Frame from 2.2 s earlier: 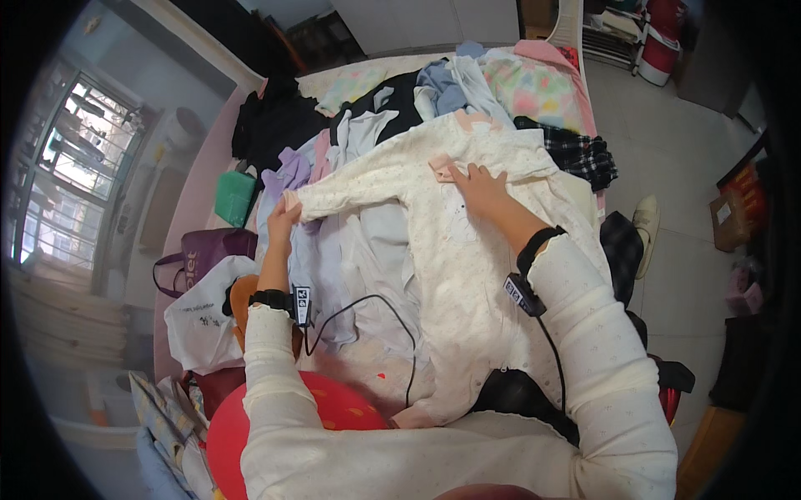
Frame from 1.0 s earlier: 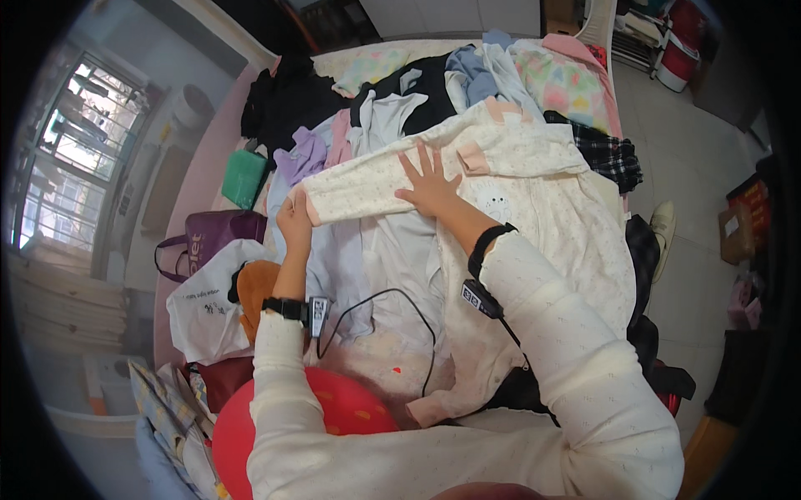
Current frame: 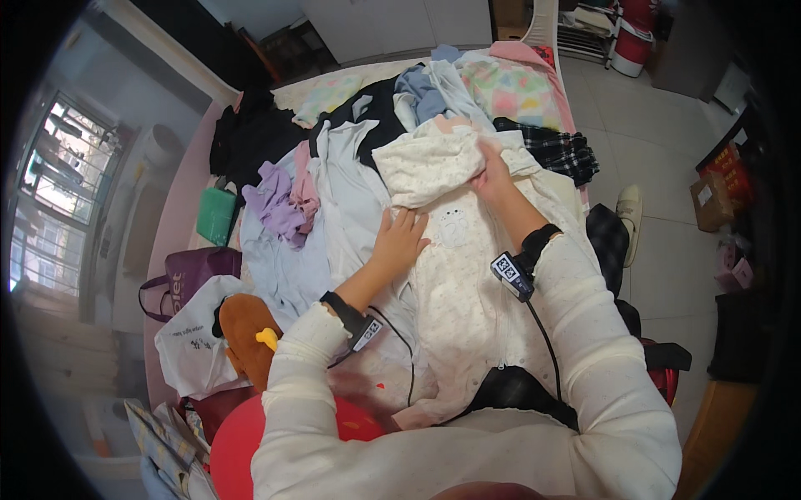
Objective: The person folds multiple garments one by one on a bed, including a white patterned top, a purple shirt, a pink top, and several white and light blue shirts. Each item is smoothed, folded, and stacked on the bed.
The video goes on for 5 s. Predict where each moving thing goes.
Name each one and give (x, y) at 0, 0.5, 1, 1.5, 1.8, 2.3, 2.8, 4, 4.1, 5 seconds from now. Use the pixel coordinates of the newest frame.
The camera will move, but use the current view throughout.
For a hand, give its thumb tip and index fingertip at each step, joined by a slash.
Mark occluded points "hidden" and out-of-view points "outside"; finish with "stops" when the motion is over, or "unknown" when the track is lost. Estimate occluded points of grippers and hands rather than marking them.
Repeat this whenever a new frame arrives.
white patterned onesie with pink cuffs: (486, 244) (483, 247) (500, 272) (506, 285) (517, 280) (524, 276) (528, 272) (535, 268) (530, 264) (499, 258)
left hand: (426, 243)/(426, 216) (429, 217)/(425, 189) (472, 339)/(486, 325) (554, 388)/(570, 371) (560, 378)/(565, 364) (567, 364)/(567, 325) (584, 359)/(593, 343) (560, 347)/(577, 332) (555, 315)/(582, 274) (545, 260)/(545, 263)
right hand: (474, 138)/(468, 136) (492, 153)/(496, 125) (586, 278)/(580, 255) (603, 383)/(601, 362) (609, 354)/(616, 324) (592, 369)/(608, 336) (587, 350)/(593, 339) (588, 356)/(598, 344) (585, 343)/(596, 330) (579, 271)/(582, 268)

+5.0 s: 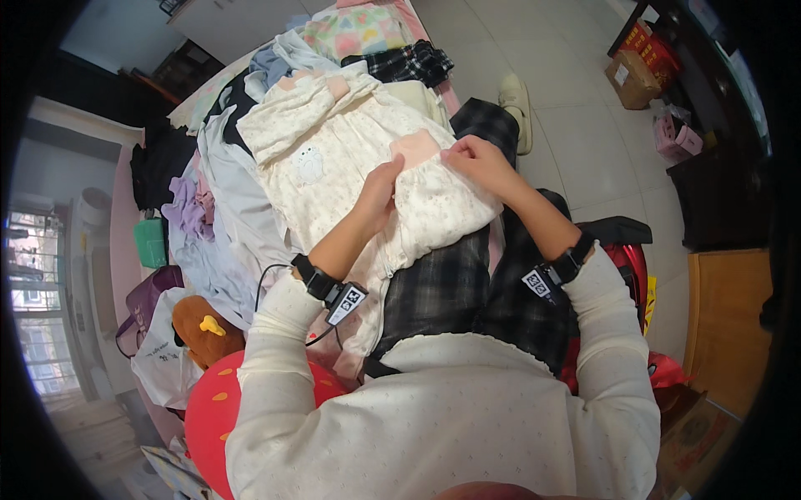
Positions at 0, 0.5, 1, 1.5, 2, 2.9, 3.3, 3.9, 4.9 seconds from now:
white patterned onesie with pink cuffs: (363, 175) (365, 176) (367, 190) (339, 192) (343, 183) (364, 189) (358, 183) (331, 130) (327, 130)
left hand: (403, 160)/(412, 164) (411, 166)/(413, 172) (333, 264)/(337, 275) (297, 256)/(320, 236) (301, 230)/(309, 209) (355, 305)/(342, 277) (341, 288)/(350, 250) (235, 132)/(238, 131) (300, 161)/(294, 133)
right hand: (444, 158)/(452, 156) (448, 151)/(458, 152) (373, 318)/(361, 321) (359, 252)/(354, 231) (367, 227)/(352, 225) (471, 241)/(437, 230) (464, 210)/(438, 204) (380, 47)/(377, 29) (345, 125)/(337, 100)

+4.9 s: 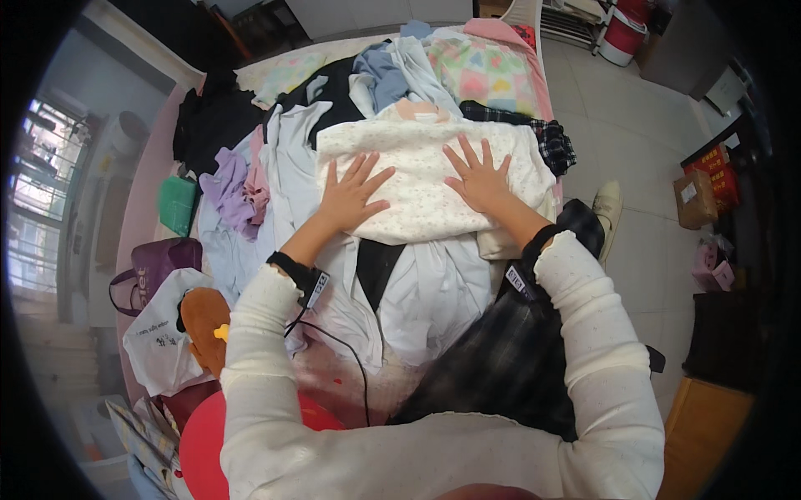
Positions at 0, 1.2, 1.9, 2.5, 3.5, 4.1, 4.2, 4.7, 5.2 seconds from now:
white patterned onesie with pink cuffs: (425, 179) (427, 183) (490, 153) (488, 153) (461, 214) (509, 217) (515, 209) stops
left hand: (389, 206)/(392, 170) (352, 190)/(338, 179) (513, 149)/(502, 152) (482, 217)/(464, 179) (402, 173)/(426, 164) (479, 179)/(460, 157) (487, 176)/(470, 140) (531, 181)/(531, 159) (525, 177)/(520, 155)
right hand: (448, 182)/(447, 148) (431, 178)/(437, 143) (542, 140)/(531, 146) (509, 167)/(513, 167) (506, 243)/(481, 213) (541, 200)/(551, 188) (549, 199)/(562, 190) (514, 232)/(534, 175) (556, 270)/(546, 244)

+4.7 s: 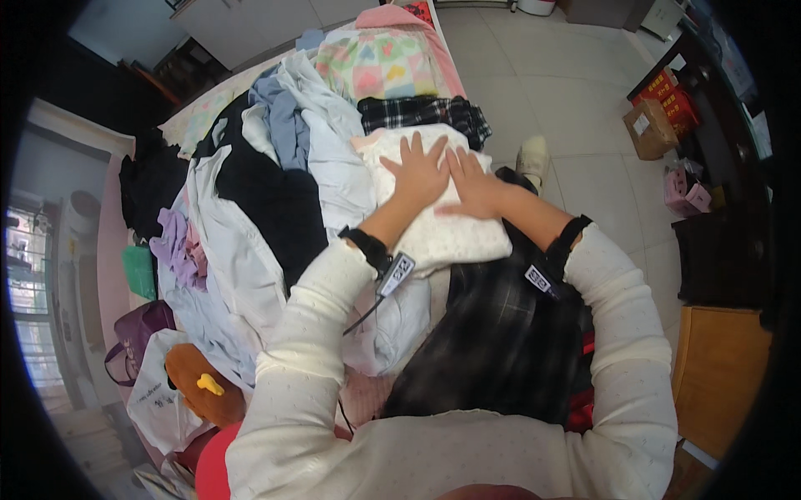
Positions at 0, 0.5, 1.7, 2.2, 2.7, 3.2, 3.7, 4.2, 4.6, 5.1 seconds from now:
red strawberry balloon: (232, 465) (232, 465) (232, 465) (193, 466) (609, 117) stops
purple cartoon sweatshirt: (176, 250) (176, 250) (176, 250) (176, 250) (176, 250) (176, 250) (176, 250) (171, 240) (121, 262) (334, 328)
left hand: (446, 163)/(442, 139) (431, 163)/(423, 140) unknown
right hand: (438, 221)/(449, 154) (468, 261)/(456, 233) (262, 472)/(254, 436) (243, 483)/(220, 440) (628, 347)/(607, 313) (545, 382)/(517, 371) (444, 339)/(428, 331) (437, 311)/(425, 307) (297, 331)/(290, 244) (369, 328)/(314, 303)

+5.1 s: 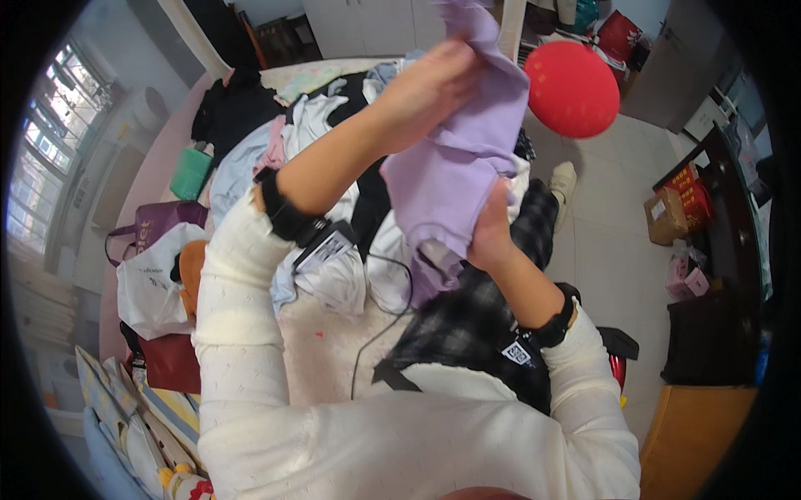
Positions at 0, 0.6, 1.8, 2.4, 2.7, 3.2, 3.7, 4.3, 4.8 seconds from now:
purple cartoon sweatshirt: (453, 169) (471, 226) (429, 270) (467, 252) (469, 257) (467, 256) (478, 254) (477, 256) (472, 255)
left hand: (464, 49)/(483, 50) (482, 165)/(463, 137) (267, 241)/(227, 190) (390, 153)/(387, 138) (389, 210)/(383, 226) (353, 214)/(363, 216) (461, 238)/(458, 197) (488, 231)/(490, 200) (408, 245)/(405, 224)
right hand: (473, 175)/(430, 169) (498, 258)/(482, 231) (570, 247)/(582, 218) (556, 184)/(559, 179) (547, 246)/(542, 270) (565, 253)/(563, 257) (590, 246)/(589, 238) (590, 234)/(576, 218) (502, 271)/(501, 240)

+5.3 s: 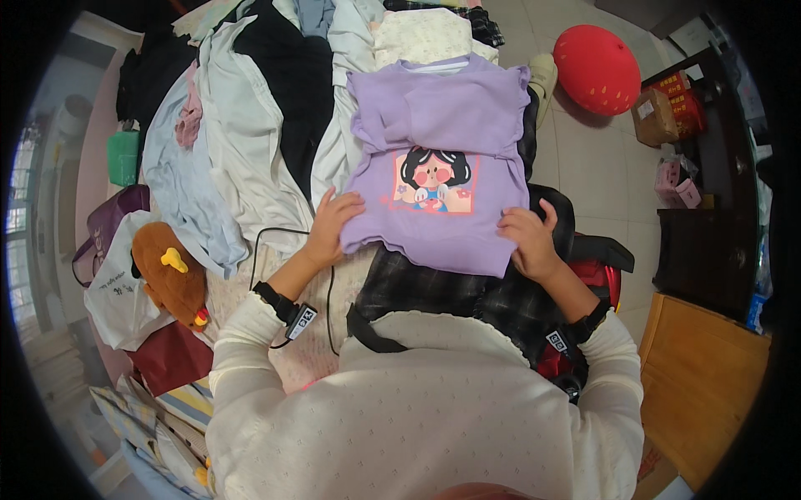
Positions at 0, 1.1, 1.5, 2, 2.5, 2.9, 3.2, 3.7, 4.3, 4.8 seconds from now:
purple cartoon sweatshirt: (436, 169) (441, 110) (442, 112) (450, 196) (457, 198) (473, 191) (481, 202) (489, 201) (452, 65) (433, 50)
left hand: (358, 229)/(364, 207) (380, 80)/(374, 70) (380, 98)/(378, 110) (378, 176)/(393, 181) (405, 195)/(390, 143) (452, 172)/(434, 131) (498, 226)/(486, 173) (472, 208)/(486, 178) (426, 73)/(417, 28) (434, 76)/(417, 41)
right hand: (507, 238)/(502, 227) (501, 79)/(510, 67) (500, 99)/(492, 103) (525, 194)/(546, 174) (417, 209)/(417, 165) (459, 203)/(430, 190) (525, 199)/(487, 184) (512, 186)/(525, 184) (488, 63)/(478, 55) (454, 51)/(449, 8)

